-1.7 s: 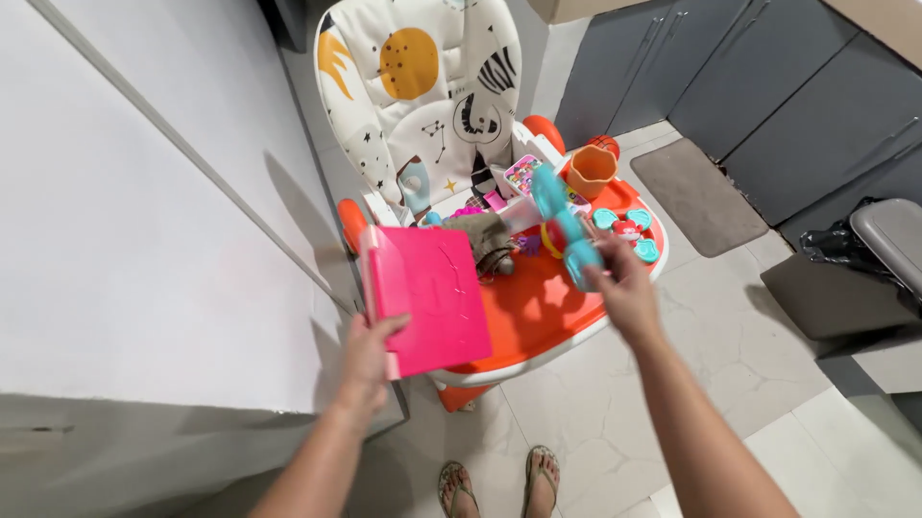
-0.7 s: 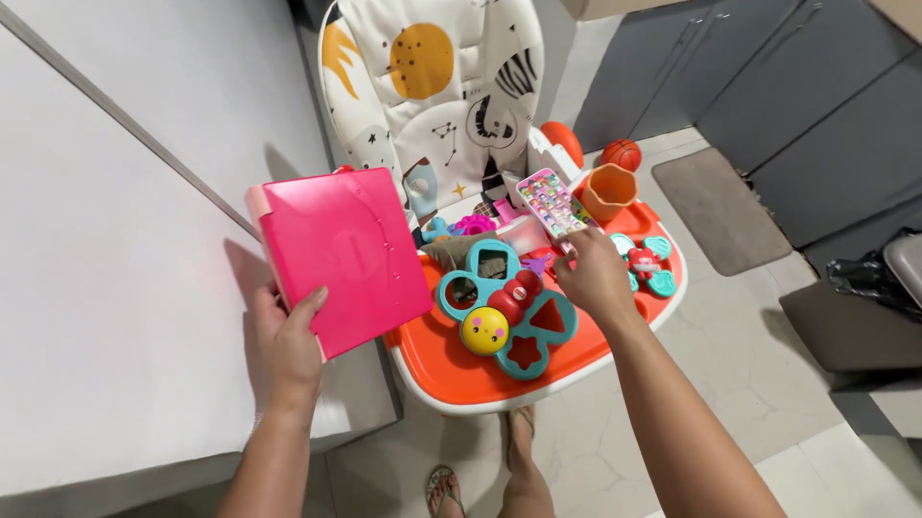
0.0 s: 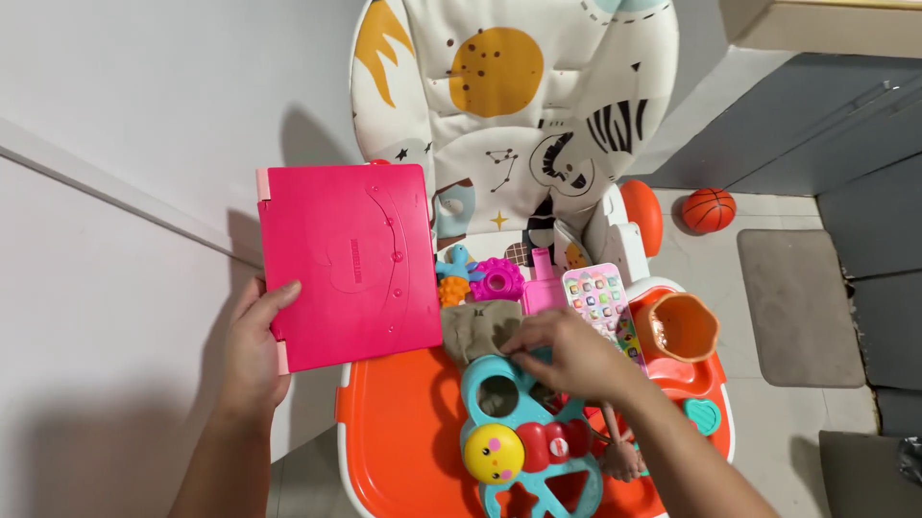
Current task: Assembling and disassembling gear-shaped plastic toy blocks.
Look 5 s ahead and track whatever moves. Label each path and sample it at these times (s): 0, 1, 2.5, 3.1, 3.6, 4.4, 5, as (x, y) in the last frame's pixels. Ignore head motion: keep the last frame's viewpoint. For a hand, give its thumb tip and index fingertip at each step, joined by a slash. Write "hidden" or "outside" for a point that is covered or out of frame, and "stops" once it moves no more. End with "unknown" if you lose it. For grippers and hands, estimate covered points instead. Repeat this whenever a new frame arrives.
pink toy laptop: (351, 265) (392, 315) (386, 399) stops
pink toy suitcase with handle: (543, 288) (543, 288) (496, 340) (544, 258) (702, 367) (639, 430) (639, 430)
magenta gear toy: (497, 281) (497, 281) (497, 281) (437, 308) (505, 280) (482, 270) (412, 292)
left hand: (290, 285)/(298, 273) (345, 305)/(322, 281) (452, 285)/(464, 277) (452, 352)/(469, 353) (535, 218)/(542, 225) (475, 239)/(485, 228) (397, 271)/(404, 255)
right hand: (520, 363)/(508, 351) (456, 254)/(469, 235) (489, 339)/(531, 308) (552, 259)/(558, 240) (734, 360)/(742, 341) (630, 368)/(635, 356) (473, 338)/(472, 326)

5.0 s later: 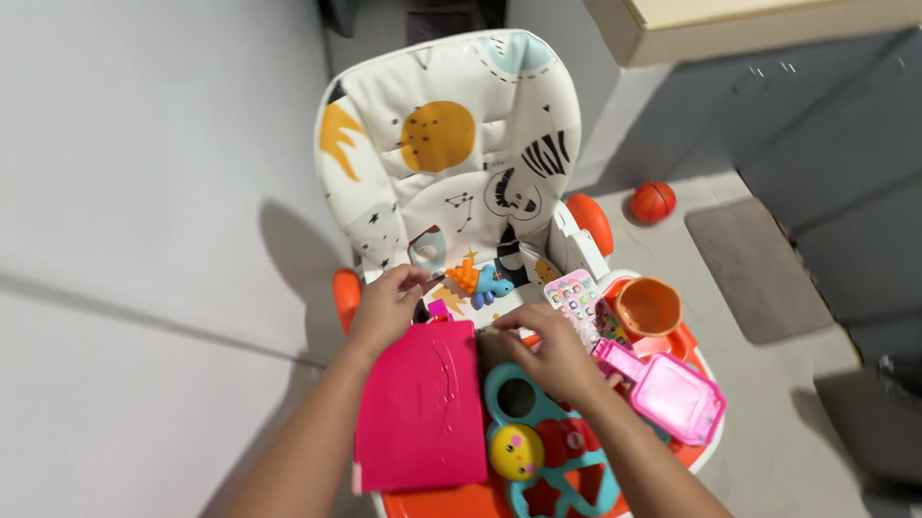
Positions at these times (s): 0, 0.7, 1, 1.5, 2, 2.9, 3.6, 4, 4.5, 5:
left hand: (421, 293)/(425, 278) outside outside unknown
right hand: (504, 336)/(500, 325) outside outside unknown

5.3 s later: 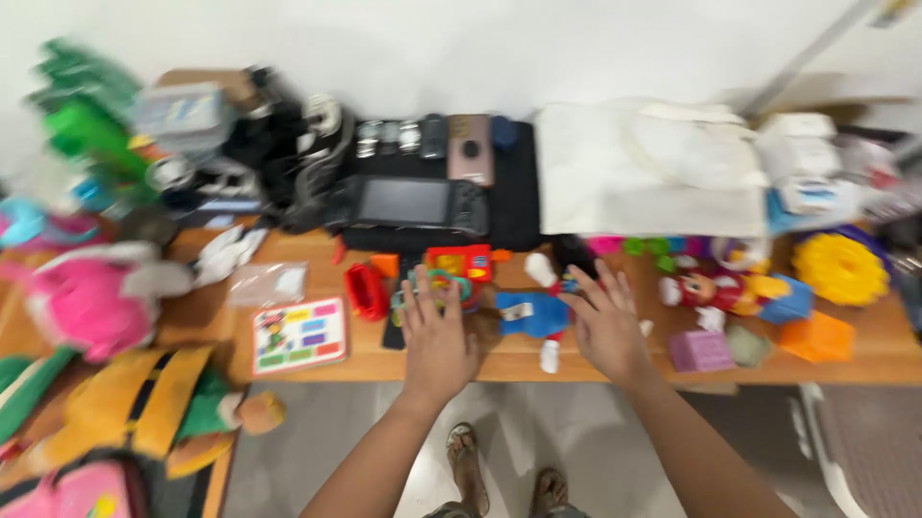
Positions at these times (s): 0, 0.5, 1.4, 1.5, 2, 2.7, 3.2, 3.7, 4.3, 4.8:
Mario plush doll: (550, 312) (533, 284) stops
yellow gear toy: (840, 268) (840, 268) (887, 205) (851, 219) (830, 212) stops
blue cube block: (785, 299) (785, 299) (813, 184) (820, 206) (752, 257) (724, 246) stops
orange cube block: (817, 338) (817, 338) (817, 338) (817, 338) (791, 283) (760, 271) stops
left hand: (472, 339)/(451, 280) (678, 323)/(691, 269) (871, 191)/(853, 153) (870, 211)/(855, 173) (783, 281)/(791, 256) (727, 391)/(723, 342) (780, 401)/(781, 393) outside outside outside
right hand: (584, 316)/(564, 293) (845, 294)/(873, 265) (880, 242)/(908, 207) (858, 257)/(868, 218) (783, 311)/(798, 264) (840, 339)/(879, 309) (832, 388)/(817, 383) (689, 451)/(672, 459) outside outside

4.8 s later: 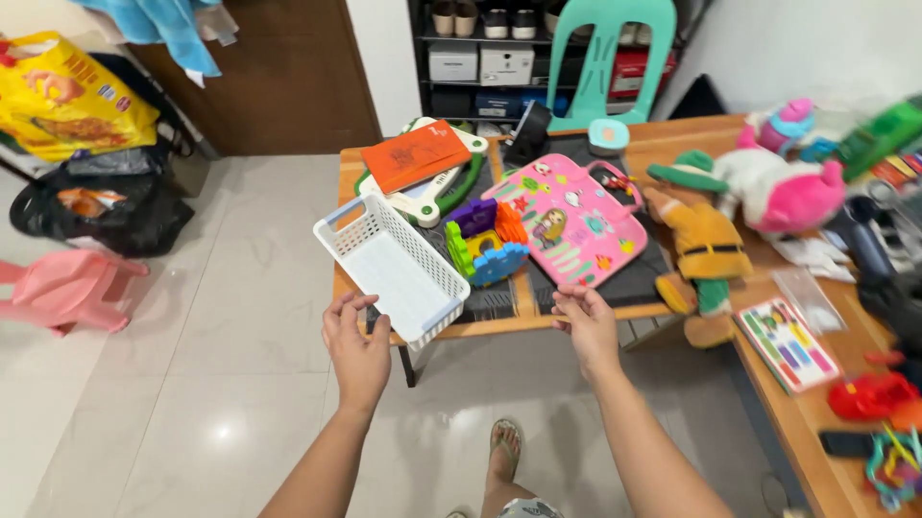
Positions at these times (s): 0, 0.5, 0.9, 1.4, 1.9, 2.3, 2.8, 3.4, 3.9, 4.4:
white plastic basket: (392, 268) (359, 258) (423, 259) (451, 280) (440, 284) (431, 297) (431, 297) (431, 297) hidden hidden
multicolored shape sorter cube: (487, 240) (450, 227) (485, 185) (427, 201) (416, 199) (411, 207) (469, 219) outside outside outside
left hand: (385, 318)/(374, 299) (344, 282)/(314, 258) (403, 283)/(378, 258) (400, 259)/(380, 202) (389, 252)/(378, 212) (386, 272)/(381, 228) (438, 237)/(437, 220) (800, 472)/(778, 451) (905, 501)/(879, 513) outside
right hand: (563, 299)/(561, 291) (478, 230)/(485, 218) (515, 199)/(505, 196) (468, 205)/(473, 196) (462, 206)/(475, 199) (454, 229)/(469, 208) (506, 265)/(523, 246) outside outside outside

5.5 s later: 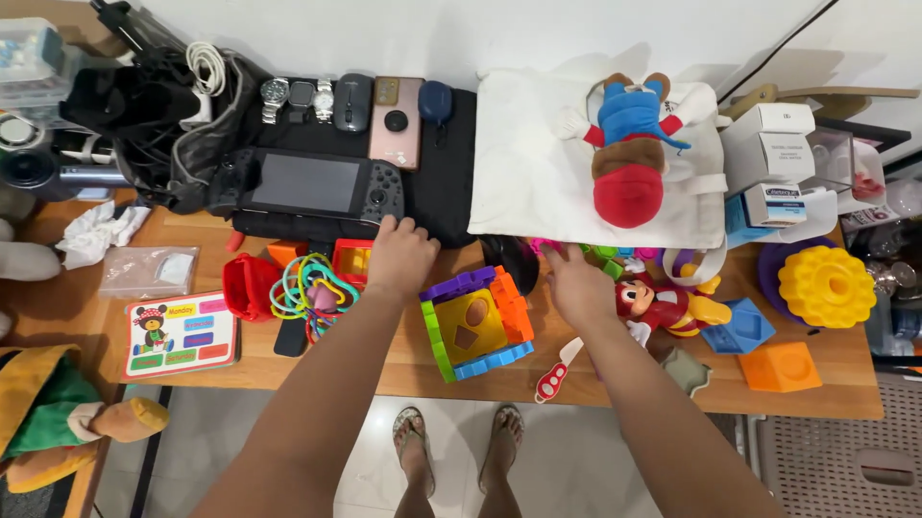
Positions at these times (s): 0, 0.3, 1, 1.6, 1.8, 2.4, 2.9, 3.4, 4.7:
multicolored shape sorter cube: (477, 324) (477, 324) (477, 324) (465, 333) (453, 338) (460, 335) (474, 342) (469, 351) (457, 415)
small pink shape block: (540, 246) (548, 250) (560, 256) (488, 326) hidden hidden hidden hidden hidden
left hand: (422, 252)/(426, 252) (416, 242)/(421, 238) (443, 294)/(442, 304) (447, 349)/(415, 295) (449, 351)/(416, 297) (449, 351)/(426, 323) (452, 350)/(431, 323) (443, 346)/(428, 324) (181, 345)/(183, 329)
right hand: (549, 278)/(545, 248) (549, 274)/(549, 270) (548, 259)/(556, 249) (493, 343)/(497, 332) (486, 322)/(482, 322) (492, 315)/(496, 312) (496, 329)/(486, 326) (487, 331)/(480, 328) (295, 270)/(256, 264)

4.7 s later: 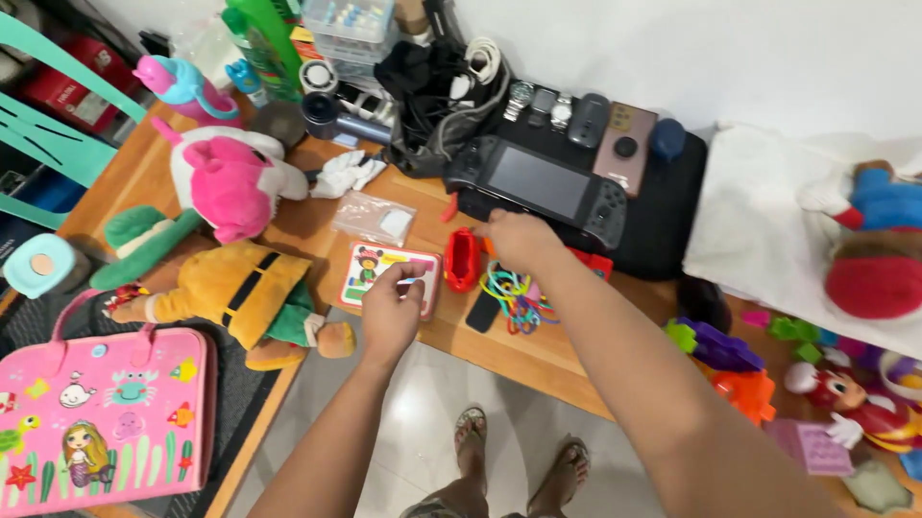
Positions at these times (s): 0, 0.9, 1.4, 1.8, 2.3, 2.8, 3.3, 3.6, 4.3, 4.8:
multicolored shape sorter cube: (723, 368) (723, 368) (723, 368) (723, 368) (723, 368) (723, 368) (723, 368) (723, 368) (722, 409) (697, 395)
orange triangle block: (488, 245) (504, 209) (725, 314) (689, 345) (627, 335) (620, 352) (685, 364) (707, 378) hidden hidden
small coral-red plastic piece: (449, 209) (456, 196) (568, 309) hidden hidden hidden hidden hidden hidden hidden
left hand: (418, 282)/(421, 270) (454, 211)/(442, 207) (554, 278)/(585, 293) (663, 330)/(662, 331) (634, 355)/(613, 332) (627, 351)/(618, 338) (685, 351)/(677, 359) (704, 367)/(679, 365) (664, 373)/(655, 338) (635, 389)/(618, 374)
right hand: (507, 252)/(477, 236) (502, 221)/(513, 210) (739, 323)/(737, 292) (678, 366)/(698, 324) (659, 388)/(647, 379) (657, 376)/(651, 372) (804, 385)/(796, 388) (698, 413)/(728, 356) (728, 393)/(733, 386) (663, 390)/(664, 373)

